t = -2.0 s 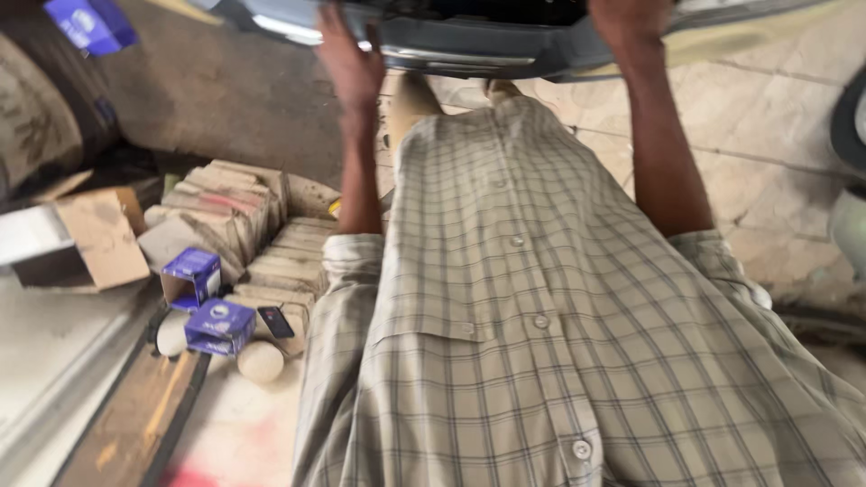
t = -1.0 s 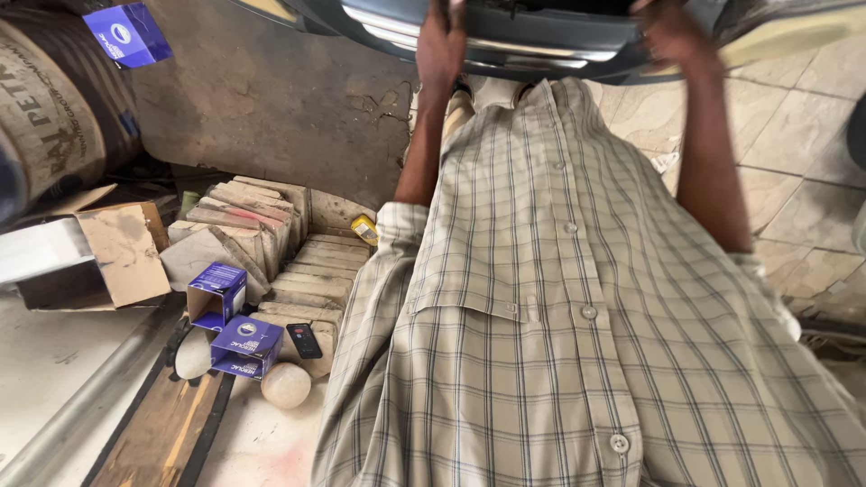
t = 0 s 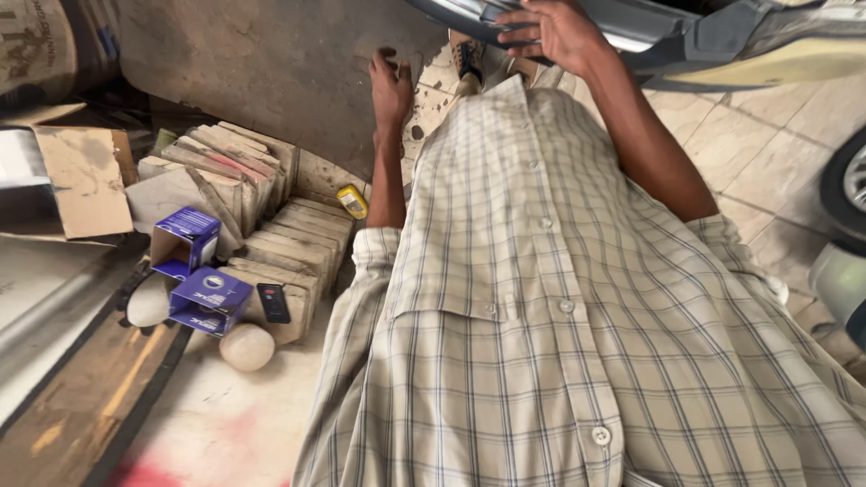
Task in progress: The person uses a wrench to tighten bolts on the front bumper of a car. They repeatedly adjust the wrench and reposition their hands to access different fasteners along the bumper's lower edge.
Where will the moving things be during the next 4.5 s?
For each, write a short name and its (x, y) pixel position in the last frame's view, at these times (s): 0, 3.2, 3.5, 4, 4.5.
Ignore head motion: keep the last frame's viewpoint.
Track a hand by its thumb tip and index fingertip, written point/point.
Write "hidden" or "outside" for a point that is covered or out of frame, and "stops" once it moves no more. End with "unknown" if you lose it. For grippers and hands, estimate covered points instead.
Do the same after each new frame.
left hand: (406, 62)/(391, 50) outside unknown

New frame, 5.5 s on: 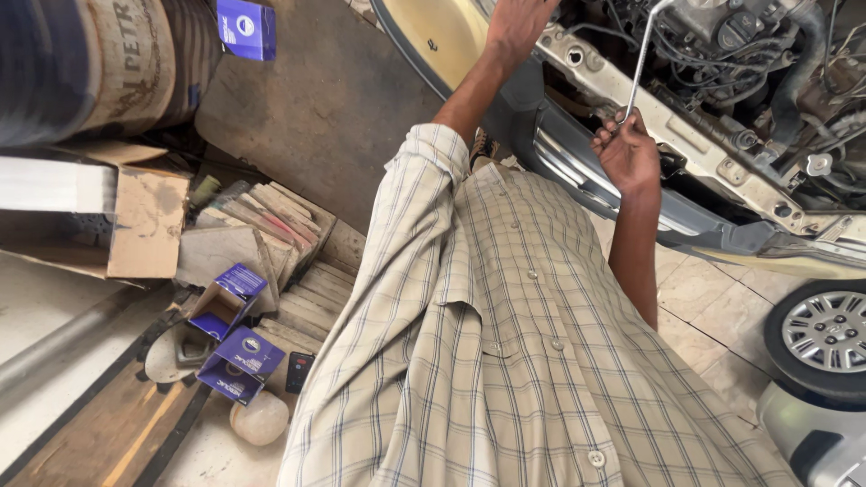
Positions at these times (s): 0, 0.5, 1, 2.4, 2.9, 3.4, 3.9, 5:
silver ring wrench: (640, 62) (657, 88) (463, 182) (730, 350) (765, 324) (797, 301) (804, 305) (804, 301)
right hand: (628, 114)/(621, 119) (611, 132)/(617, 112) (485, 205)/(482, 212) (745, 365)/(723, 356) (779, 346)/(756, 345) (807, 323)/(792, 319) (813, 318)/(800, 316) (816, 314)/(795, 310)

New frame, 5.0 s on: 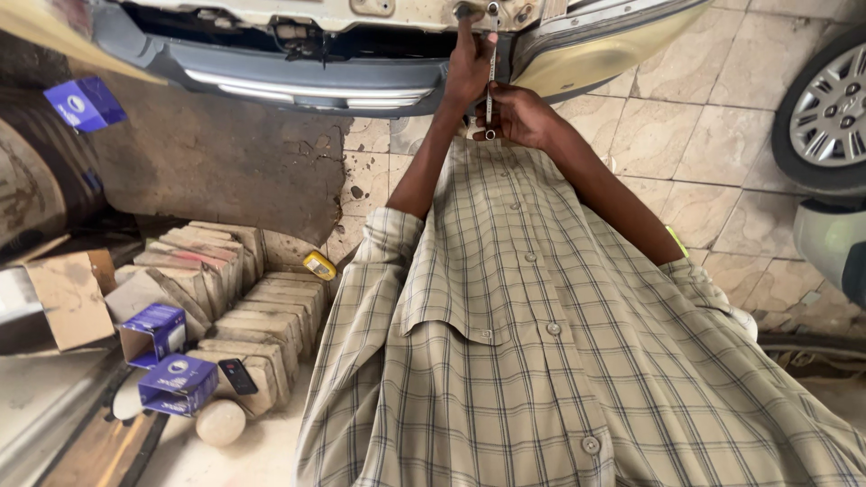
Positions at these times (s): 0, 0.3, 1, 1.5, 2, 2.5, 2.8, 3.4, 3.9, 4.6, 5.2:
silver ring wrench: (491, 74) (489, 58) (479, 53) (473, 22) (472, 16) (455, 23) (428, 26) (429, 33) (475, 38) (455, 34) (435, 27)
left hand: (495, 35)/(478, 10) (440, 66)/(434, 55) (333, 178)/(334, 173) (264, 144)/(267, 139) (246, 146)/(250, 140) (330, 110)/(343, 100) (402, 50)/(411, 55) (424, 69)/(458, 84) (479, 64)/(507, 77) (458, 69)/(471, 86) (420, 73)/(432, 81)
right hand: (492, 82)/(477, 92) (480, 87)/(474, 88) (464, 3)/(462, 1) outside outside outside outside (422, 3)/(418, 26) (457, 9)/(459, 32) (451, 14)/(446, 35) (434, 6)/(425, 25)

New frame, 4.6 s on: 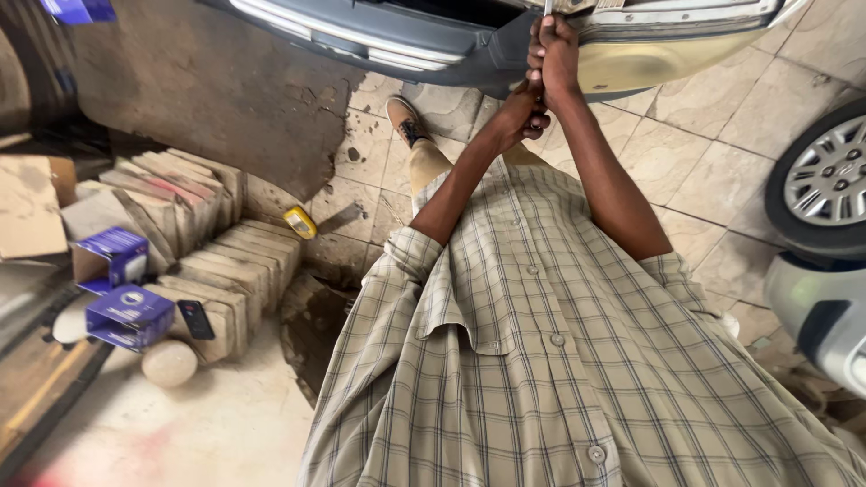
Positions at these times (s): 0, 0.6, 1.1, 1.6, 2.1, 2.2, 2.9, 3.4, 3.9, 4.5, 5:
silver ring wrench: (545, 38) (531, 25) (433, 14) outside outside outside outside outside (508, 34) (377, 133) (382, 130)
left hand: (537, 73)/(543, 93) (501, 67)/(506, 78) (427, 49)/(443, 63) (422, 12)/(435, 30) (434, 23)/(445, 27) (438, 31)/(446, 25) (436, 75)/(437, 58) (412, 113)/(415, 103) (414, 125)/(418, 116) (334, 112)/(336, 105) (339, 101)/(346, 92)
right hand: (548, 17)/(536, 36) (540, 4)/(523, 21) (450, 55)/(436, 51) (452, 29)/(443, 21) (445, 18)/(445, 4) (445, 12)/outside (469, 13)/(462, 25) (473, 12)/(470, 30) (523, 51)/(520, 68) (402, 150)/(407, 166) (404, 160)/(405, 175)

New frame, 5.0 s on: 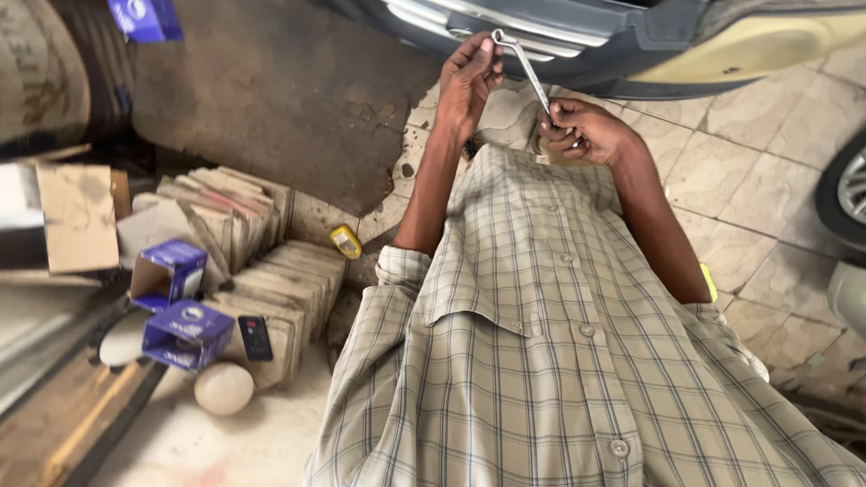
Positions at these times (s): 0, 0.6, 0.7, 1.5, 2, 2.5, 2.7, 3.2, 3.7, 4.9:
silver ring wrench: (532, 77) (578, 48) (582, 47) (579, 62) (588, 69) (584, 69) (597, 44) outside outside outside
left hand: (488, 47)/(495, 38) (537, 5)/(544, 9) (540, 3)/(546, 9) (547, 9)/(544, 22) (557, 14)/(545, 46) (550, 13)/(544, 44) (528, 5)/(564, 39) (515, 17)/(555, 31) (530, 31)/(557, 45) (525, 59)/(537, 63)
right hand: (552, 110)/(550, 127) (594, 83)/(592, 96) (597, 82)/(597, 94) (600, 82)/(601, 104) (606, 88)/(609, 107) (602, 86)/(602, 107) (611, 69)/(605, 87) outside outside outside/(567, 1)

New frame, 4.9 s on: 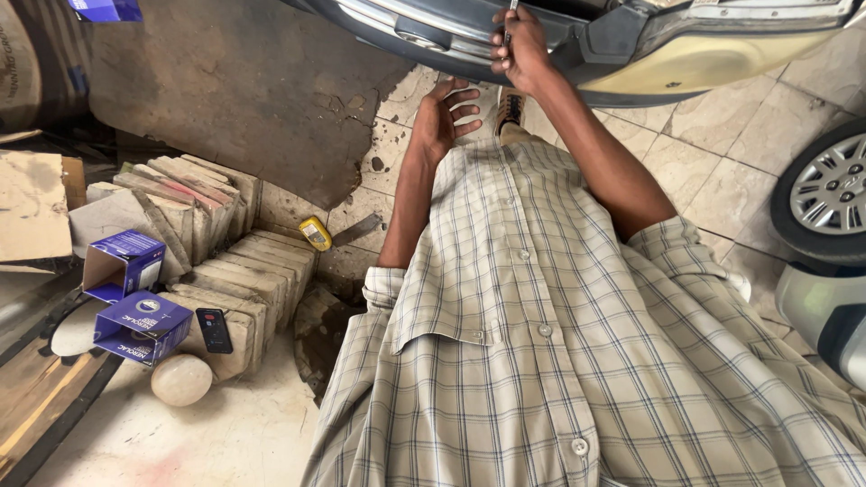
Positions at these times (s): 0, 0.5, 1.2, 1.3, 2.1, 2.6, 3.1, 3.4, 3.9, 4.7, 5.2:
silver ring wrench: (513, 11) (517, 12) (525, 13) (526, 15) (535, 3) outside outside outside outside outside outside
left hand: (450, 80)/(465, 83) (456, 75)/(472, 80) (457, 72)/(469, 74) (461, 68)/(472, 71) (516, 23)/(503, 27) (465, 27)/(456, 15) (458, 3)/outside outside outside outside (533, 13)/(530, 22)
right hand: (511, 15)/(497, 22) (515, 11)/(505, 28) (522, 17)/(520, 25) (524, 16)/(523, 25) (526, 30)/(522, 25) (474, 11)/(471, 16) outside outside outside outside outside

